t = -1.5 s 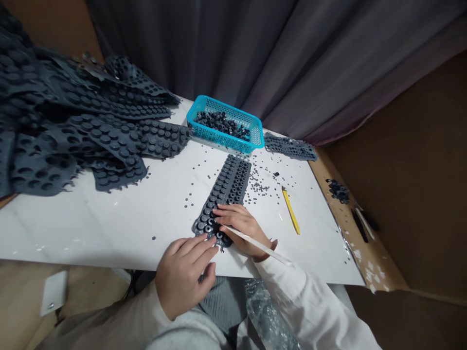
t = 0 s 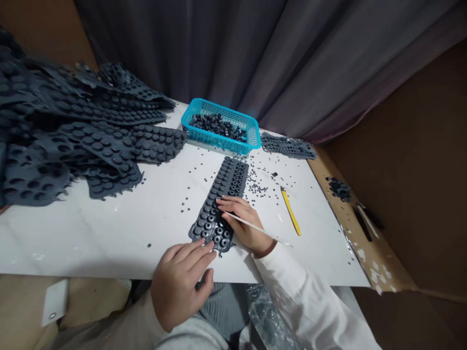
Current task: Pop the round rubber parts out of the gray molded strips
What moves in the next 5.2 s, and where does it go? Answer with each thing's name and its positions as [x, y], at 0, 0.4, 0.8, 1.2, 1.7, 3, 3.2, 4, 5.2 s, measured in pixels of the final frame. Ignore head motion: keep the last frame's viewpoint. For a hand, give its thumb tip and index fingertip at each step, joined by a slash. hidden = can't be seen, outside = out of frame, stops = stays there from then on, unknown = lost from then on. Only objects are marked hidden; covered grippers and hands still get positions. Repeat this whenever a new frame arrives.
thin white stick: [258, 229] [252, 243] [257, 225] [253, 244] [253, 245] [251, 222] [251, 210] [252, 210] [269, 193]
right hand: [224, 215]/[218, 211] [224, 210]/[218, 204] [226, 210]/[220, 206] [223, 213]/[217, 209] [223, 214]/[218, 208] [226, 203]/[220, 199] [231, 192]/[226, 188] [233, 189]/[228, 186] [238, 185]/[233, 181]

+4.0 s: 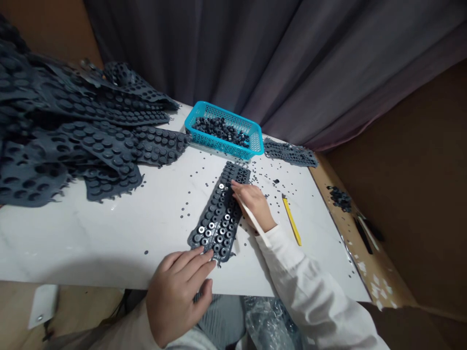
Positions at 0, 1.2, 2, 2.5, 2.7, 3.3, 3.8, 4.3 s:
thin white stick: [253, 219] [272, 202] [265, 205] [262, 212] [266, 207] [262, 206] [262, 197] [262, 199]
right hand: [234, 196]/[229, 192] [240, 192]/[235, 188] [233, 196]/[228, 192] [234, 194]/[228, 190] [239, 191]/[233, 185] [234, 193]/[229, 189] [241, 180]/[236, 175] [235, 188]/[230, 184]

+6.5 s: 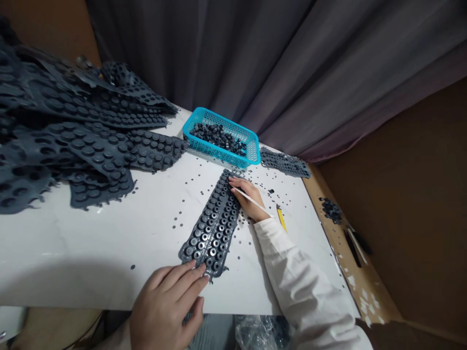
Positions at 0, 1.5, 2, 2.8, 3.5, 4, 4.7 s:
thin white stick: [255, 203] [260, 193] [262, 192] [263, 187] [259, 193] [267, 194] [253, 196]
right hand: [233, 189]/[228, 184] [242, 180]/[237, 174] [237, 183]/[233, 179] [241, 176]/[237, 173] [242, 174]/[238, 170] [241, 183]/[237, 179] [232, 186]/[227, 181]

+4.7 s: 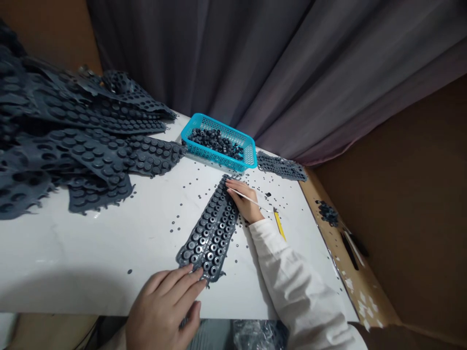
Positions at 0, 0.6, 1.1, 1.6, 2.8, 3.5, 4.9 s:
thin white stick: [250, 199] [254, 200] [270, 192] [267, 191] [266, 191] [263, 190] [260, 197]
left hand: [198, 292]/[212, 284] [196, 291]/[210, 284] [196, 293]/[209, 288] [158, 252]/[165, 239] [231, 179]/[231, 178] stops
right hand: [229, 189]/[224, 185] [236, 180]/[231, 175] [248, 179]/[244, 176] [246, 180]/[241, 176] [243, 180]/[239, 176] [240, 181]/[236, 177] [238, 183]/[232, 178]

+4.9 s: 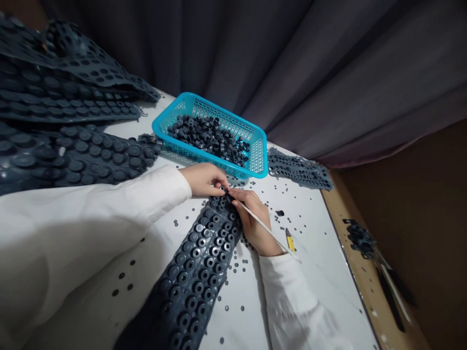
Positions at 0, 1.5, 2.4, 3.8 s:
thin white stick: [269, 231] [268, 229] [276, 218] [265, 230]

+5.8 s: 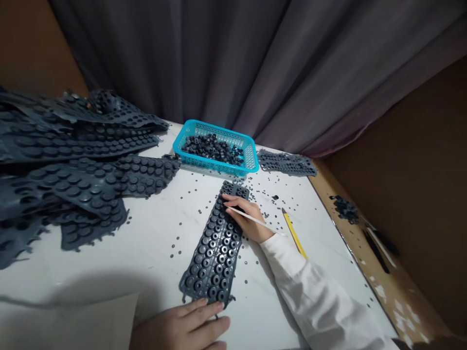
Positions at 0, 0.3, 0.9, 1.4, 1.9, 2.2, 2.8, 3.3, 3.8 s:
thin white stick: [255, 220] [255, 223] [257, 227] [255, 236] [252, 241] [252, 249] [254, 250] [252, 253] [252, 260]
right hand: [229, 208]/[225, 205] [227, 211]/[222, 207] [227, 215]/[222, 212] [227, 206]/[221, 204] [224, 226]/[218, 222] [222, 225]/[217, 223] [222, 234]/[216, 230] [224, 220]/[218, 217] [219, 242]/[213, 237]

